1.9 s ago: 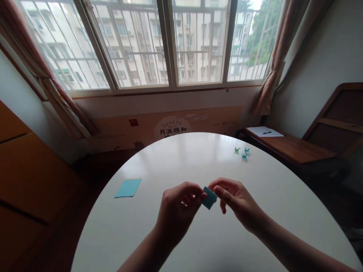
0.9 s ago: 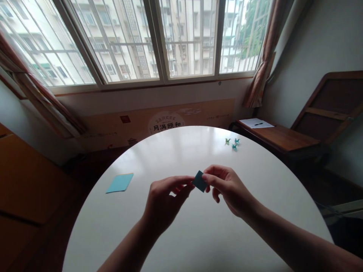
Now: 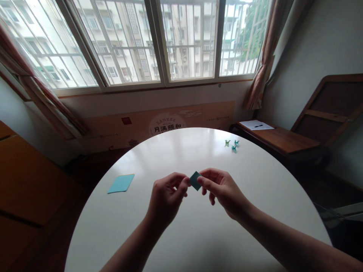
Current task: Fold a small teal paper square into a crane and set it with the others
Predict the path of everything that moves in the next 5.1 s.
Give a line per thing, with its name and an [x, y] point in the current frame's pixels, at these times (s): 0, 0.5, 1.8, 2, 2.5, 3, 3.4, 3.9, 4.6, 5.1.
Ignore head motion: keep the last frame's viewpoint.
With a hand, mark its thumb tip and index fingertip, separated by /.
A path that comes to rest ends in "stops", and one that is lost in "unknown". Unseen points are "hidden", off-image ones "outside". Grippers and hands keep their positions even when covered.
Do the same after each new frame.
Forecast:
small folded teal paper: [196, 181] [197, 180] [192, 181] [195, 180] [195, 185] [194, 186] [195, 187] [196, 189] [194, 188] [191, 193]
left hand: [189, 180]/[191, 186] [194, 181]/[193, 182] [189, 175]/[189, 183] [192, 179]/[191, 177] [193, 183]/[195, 181] [192, 186]/[192, 183] [194, 180]/[193, 182] [195, 186]/[194, 184] stops
right hand: [197, 181]/[196, 183] [199, 177]/[200, 181] [193, 184]/[196, 186] [196, 180]/[199, 184] [197, 184]/[198, 183] [197, 191]/[195, 185] [198, 190]/[195, 190] [201, 184]/[196, 185] [195, 192]/[192, 190] [194, 193]/[194, 183]

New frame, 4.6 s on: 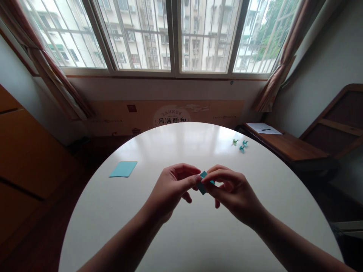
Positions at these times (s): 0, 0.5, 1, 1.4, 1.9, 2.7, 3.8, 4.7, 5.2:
left hand: [205, 179]/[202, 176] [204, 180]/[202, 175] [207, 178]/[207, 181] [206, 177]/[205, 182] [207, 181]/[201, 170] [214, 184]/[205, 174] [212, 191]/[210, 196] [212, 186]/[208, 194] [211, 181]/[207, 188]
right hand: [206, 186]/[202, 184] [204, 187]/[202, 177] [209, 182]/[207, 174] [205, 187]/[203, 183] [207, 181]/[207, 178] [207, 183]/[210, 181] [208, 180]/[211, 181] [210, 179]/[211, 164] [209, 179]/[210, 166]

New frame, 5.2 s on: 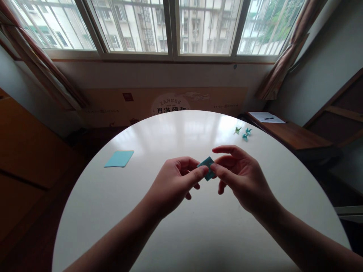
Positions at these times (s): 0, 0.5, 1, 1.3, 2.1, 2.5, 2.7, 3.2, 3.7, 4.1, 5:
small folded teal paper: [207, 168] [202, 165] [205, 172] [209, 177] [204, 166] [208, 175] [210, 176] [208, 172] [205, 168] [195, 160] [205, 164]
left hand: [212, 170]/[208, 176] [208, 166]/[205, 173] [210, 169]/[208, 175] [212, 172]/[210, 177] [206, 163]/[202, 170] [205, 173]/[204, 179] [206, 176]/[207, 181] [202, 171]/[203, 177] [201, 166]/[200, 170] [194, 156]/[192, 161] [202, 155]/[200, 165]
right hand: [210, 167]/[212, 153] [206, 170]/[205, 170] [205, 175]/[208, 175] [210, 175]/[213, 176] [203, 170]/[205, 173] [208, 176]/[208, 179] [207, 177]/[208, 179] [207, 176]/[207, 176] [208, 175]/[206, 175] [209, 168]/[206, 167] [208, 163]/[206, 149]

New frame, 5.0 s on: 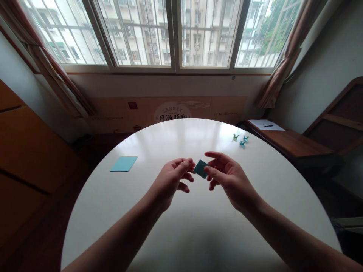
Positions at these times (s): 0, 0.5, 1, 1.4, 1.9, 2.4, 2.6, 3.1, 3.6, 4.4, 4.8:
small folded teal paper: [201, 169] [200, 170] [209, 162] [206, 167] [205, 170] [204, 170] [201, 168] [204, 166] [205, 170] [201, 171] [204, 169]
left hand: [199, 162]/[197, 171] [201, 172]/[194, 163] [202, 170]/[195, 169] [203, 174]/[203, 165] [202, 176]/[203, 167] [204, 177]/[201, 176] [202, 173]/[199, 172] [207, 175]/[205, 167] [206, 171]/[208, 172] [206, 172]/[202, 178] [202, 163]/[205, 174]
right hand: [204, 169]/[203, 156] [202, 173]/[203, 158] [209, 163]/[208, 166] [207, 167]/[213, 162] [207, 169]/[210, 167] [206, 176]/[208, 172] [204, 180]/[204, 173] [204, 179]/[209, 173] [203, 176]/[206, 165] [204, 172]/[204, 174] [207, 168]/[207, 171]

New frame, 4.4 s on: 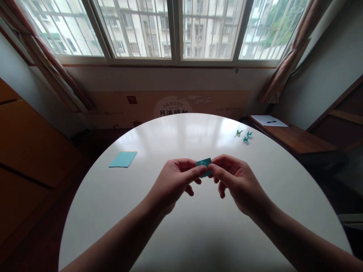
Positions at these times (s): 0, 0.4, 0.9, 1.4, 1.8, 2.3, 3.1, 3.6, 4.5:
small folded teal paper: [204, 167] [207, 165] [204, 167] [204, 167] [204, 168] [207, 172] [209, 170] [212, 167] [210, 165]
left hand: [210, 168]/[205, 174] [206, 158]/[209, 170] [210, 166]/[203, 173] [209, 166]/[200, 174] [211, 169]/[198, 176] [210, 168]/[206, 174] [213, 174]/[209, 183] [216, 173]/[213, 184] [210, 169]/[212, 179]
right hand: [208, 168]/[207, 170] [211, 164]/[211, 167] [208, 167]/[208, 173] [209, 167]/[207, 171] [208, 168]/[207, 172] [208, 168]/[207, 172] [211, 165]/[211, 171] [214, 163]/[215, 167] [212, 162]/[211, 166]

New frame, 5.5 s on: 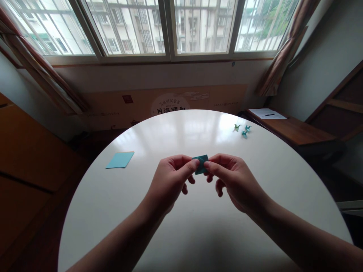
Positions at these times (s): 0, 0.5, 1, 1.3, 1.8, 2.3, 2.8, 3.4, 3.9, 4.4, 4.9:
left hand: [203, 162]/[199, 170] [202, 163]/[197, 174] [208, 168]/[207, 175] [210, 171]/[205, 176] [209, 171]/[206, 177] [207, 170]/[206, 175] [198, 158]/[195, 167] [201, 161]/[199, 167] [200, 161]/[197, 168] [199, 165]/[196, 172] [202, 167]/[200, 171]
right hand: [203, 164]/[203, 170] [203, 164]/[203, 170] [208, 160]/[206, 163] [207, 161]/[206, 165] [206, 161]/[206, 167] [206, 161]/[209, 169] [195, 173]/[195, 175] [196, 171]/[197, 176] [192, 170]/[195, 178] [194, 170]/[195, 176] [202, 161]/[204, 167]

